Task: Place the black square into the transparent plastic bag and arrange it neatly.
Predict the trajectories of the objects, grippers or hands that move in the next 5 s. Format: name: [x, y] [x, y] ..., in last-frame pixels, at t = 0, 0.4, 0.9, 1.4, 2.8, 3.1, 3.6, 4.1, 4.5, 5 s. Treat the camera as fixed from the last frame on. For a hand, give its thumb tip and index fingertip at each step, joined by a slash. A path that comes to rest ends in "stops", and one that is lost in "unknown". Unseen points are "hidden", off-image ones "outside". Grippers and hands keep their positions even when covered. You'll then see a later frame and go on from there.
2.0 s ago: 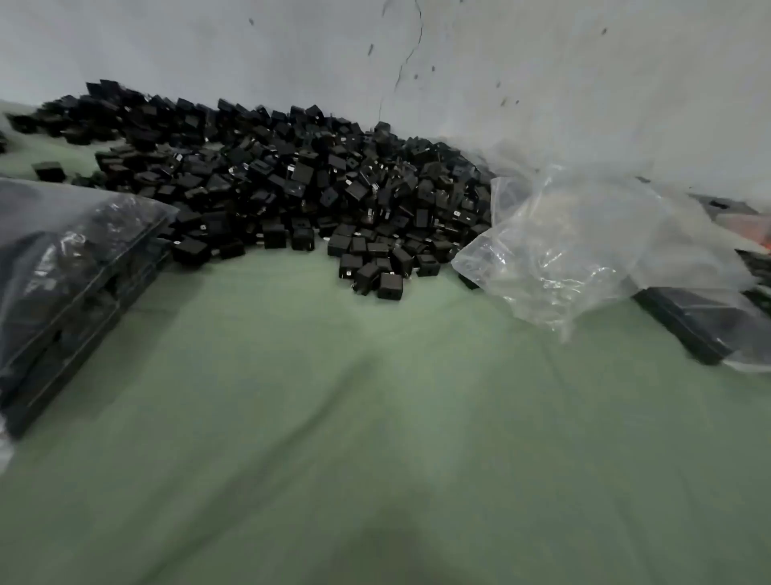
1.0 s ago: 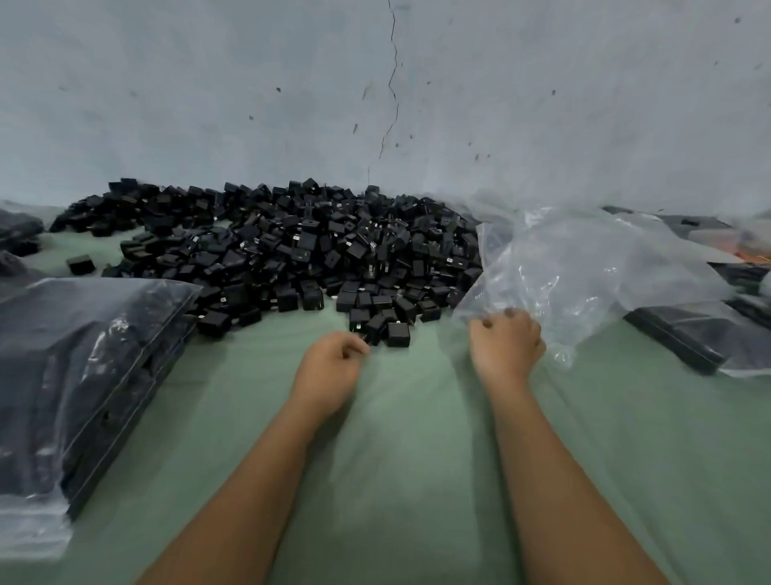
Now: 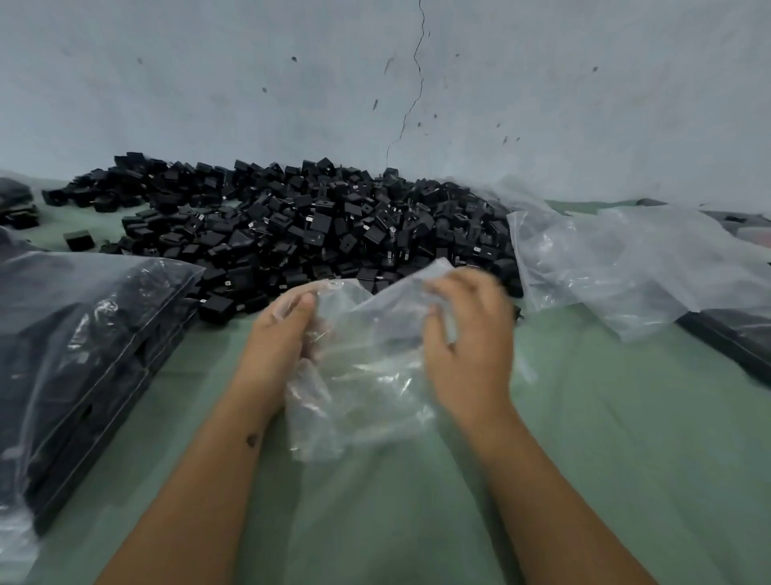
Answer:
clear zip bag: [373, 362] [388, 392] [365, 362] [366, 430] [354, 440] [355, 430] [342, 446] [329, 463] [359, 427] [335, 431]
pile of black chargers: [331, 229] [331, 229] [331, 229] [331, 229] [331, 229] [331, 229] [319, 225] [330, 227] [379, 223] [366, 221]
left hand: [312, 295]/[331, 288] [303, 315]/[319, 323] [238, 289]/[232, 253] [390, 378]/[401, 341] [328, 344]/[323, 334] [358, 353]/[348, 323] unknown
right hand: [435, 305]/[430, 278] [479, 320]/[494, 338] [475, 305]/[474, 311] [408, 331]/[394, 305] [425, 335]/[430, 330] [428, 324]/[432, 294] [212, 318]/[214, 244] [262, 293]/[253, 255] [382, 285]/[377, 264] [259, 282]/[241, 217]

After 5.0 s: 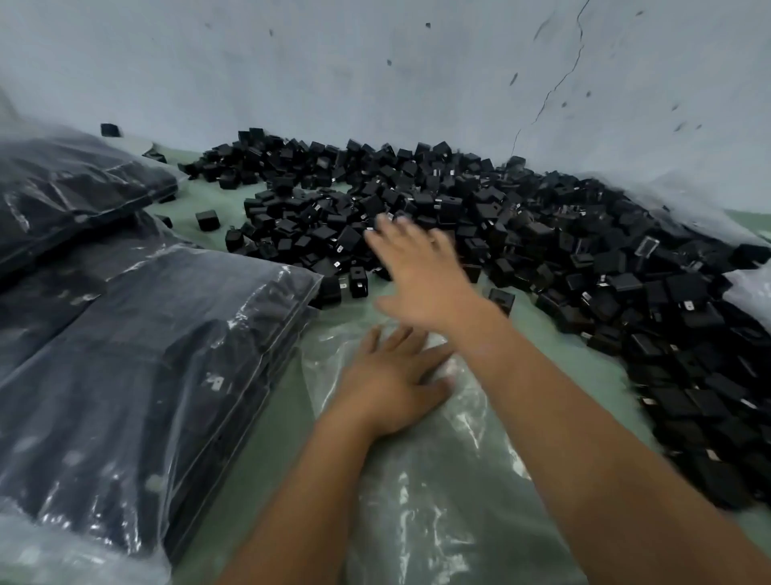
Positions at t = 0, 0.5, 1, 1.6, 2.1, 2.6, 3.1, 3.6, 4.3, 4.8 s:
clear zip bag: [434, 464] [407, 447] [439, 437] [416, 436] [449, 431] [472, 381] [442, 339] [458, 325] [472, 349] [470, 350]
pile of black chargers: [512, 241] [488, 229] [510, 226] [501, 230] [520, 227] [555, 248] stops
black charger plug: hidden hidden hidden hidden [488, 271] [547, 350] [553, 385] [470, 415] [424, 384] [379, 344]
left hand: [452, 374]/[450, 346] [446, 372]/[456, 335] [450, 371]/[457, 328] [446, 367]/[455, 328] [442, 367]/[444, 362] [493, 418]/[479, 360] [509, 436]/[493, 393] [454, 371]/[469, 342] [522, 419]/[537, 367] [548, 428]/[554, 373]
right hand: [377, 296]/[367, 222] [359, 270]/[331, 240] [504, 274]/[492, 261] [328, 286]/[319, 256] [474, 274]/[477, 245] [515, 345]/[551, 345] [531, 393]/[551, 374] [462, 429]/[458, 395] [479, 423]/[466, 416] unknown

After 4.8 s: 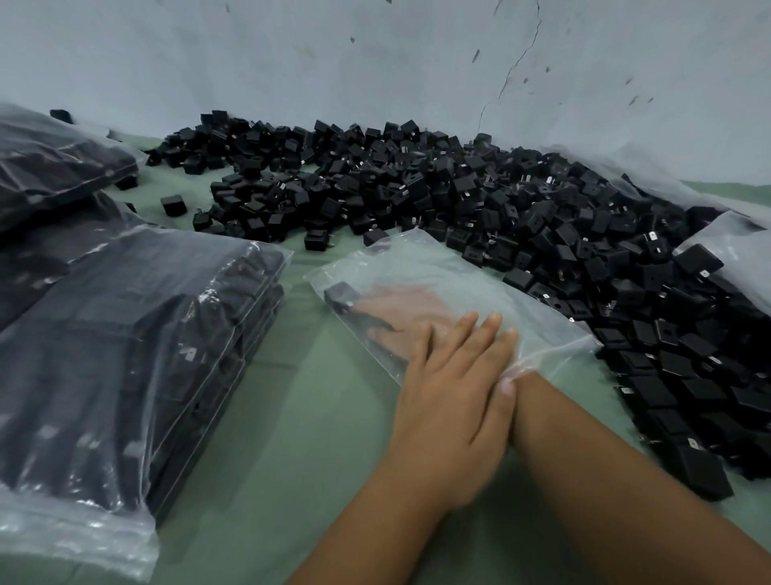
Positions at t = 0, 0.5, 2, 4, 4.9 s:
clear zip bag: [434, 308] [398, 293] [407, 298] [405, 290] [409, 300]
black charger plug: [352, 313] [310, 280] stops
black charger plug: hidden hidden [469, 380] [333, 274] [333, 274]
left hand: [504, 370]/[512, 324] [448, 340]/[450, 299] [433, 346]/[475, 346] [456, 339]/[471, 301] [446, 336]/[454, 317]

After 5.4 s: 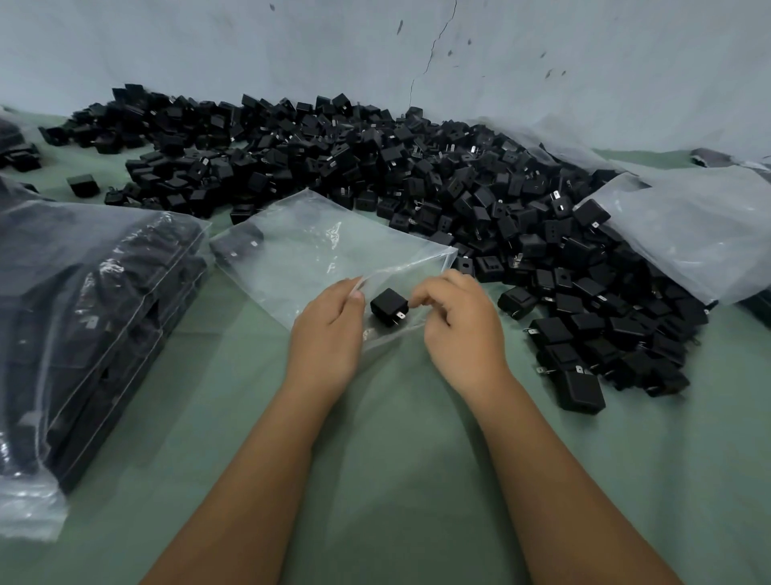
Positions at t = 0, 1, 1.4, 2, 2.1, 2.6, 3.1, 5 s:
clear zip bag: [328, 259] [329, 255] [333, 254] [331, 255] [331, 255] [341, 269] [337, 266] [333, 259]
black charger plug: [389, 306] [381, 291] [336, 268] [276, 237] stops
black charger plug: [517, 302] [517, 302] [517, 302] [517, 302] [517, 302] [515, 303] [388, 317] [303, 233]
left hand: [352, 290]/[373, 281] [366, 287]/[373, 259] [387, 287]/[396, 253] [376, 282]/[384, 250] [375, 286]/[384, 255] [351, 284]/[368, 266] [355, 286]/[371, 270] [390, 288]/[392, 254]
right hand: [444, 315]/[409, 303] [404, 323]/[381, 312] unknown

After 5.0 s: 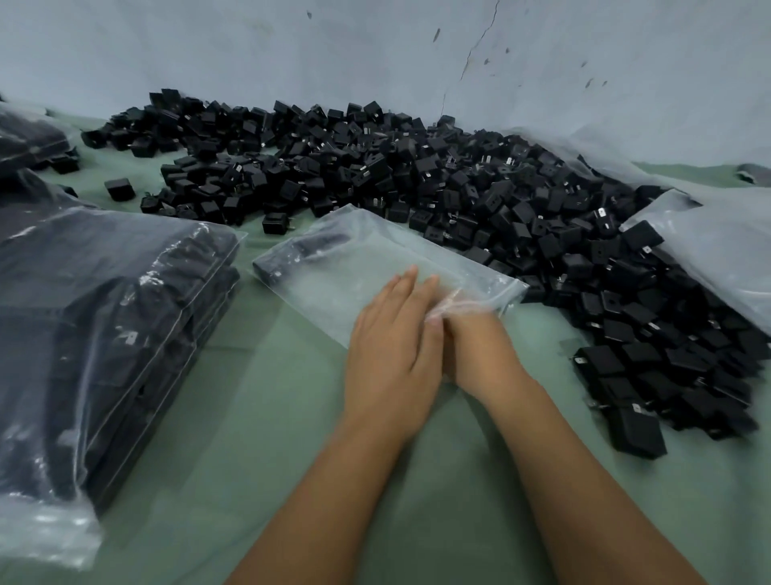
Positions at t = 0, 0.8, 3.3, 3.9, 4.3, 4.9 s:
clear zip bag: [373, 277] [393, 300] [386, 293] [403, 307] [403, 306] [392, 296]
black charger plug: hidden [569, 319] [359, 239] stops
black charger plug: hidden hidden hidden hidden [622, 326] [455, 334]
left hand: [435, 312]/[434, 273] [439, 349]/[445, 324] [451, 319]/[460, 285] [438, 330]/[459, 322] [433, 328]/[448, 316] [399, 304]/[427, 294]
right hand: [426, 319]/[406, 323] [549, 351]/[549, 311] [438, 327]/[424, 328] [561, 338]/[563, 319] [584, 349]/[591, 324] [442, 345]/[453, 325]

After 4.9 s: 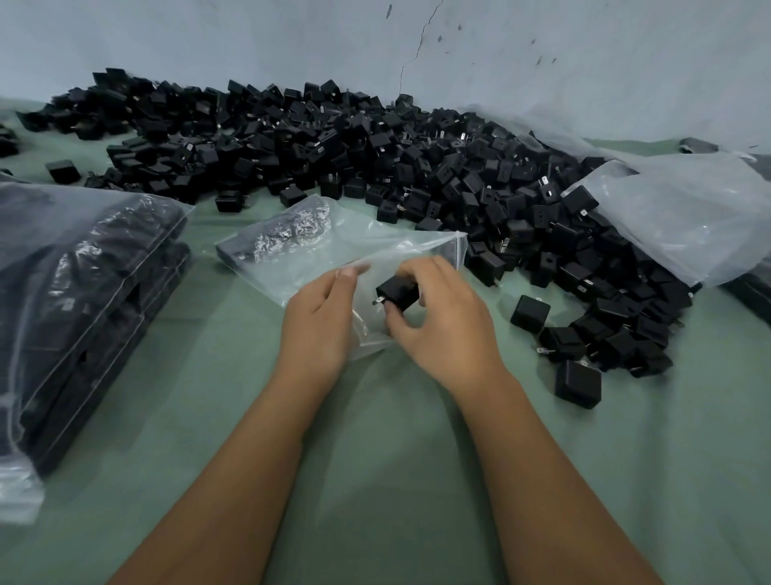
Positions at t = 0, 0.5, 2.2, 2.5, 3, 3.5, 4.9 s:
black charger plug: [399, 292] [386, 312] [244, 261] stops
black charger plug: [530, 314] [530, 314] [530, 314] [530, 303] [430, 302] [376, 309] hidden
left hand: [344, 266]/[372, 257] [364, 274]/[386, 257] [367, 275]/[382, 261] [360, 279]/[376, 296] [346, 273]/[371, 268] [348, 269]/[370, 256] [383, 275]/[394, 264]
right hand: [388, 304]/[397, 284] [376, 327]/[387, 303] [375, 311]/[366, 316] [507, 300]/[518, 275] [417, 309]/[425, 281] [389, 325]/[385, 325] unknown

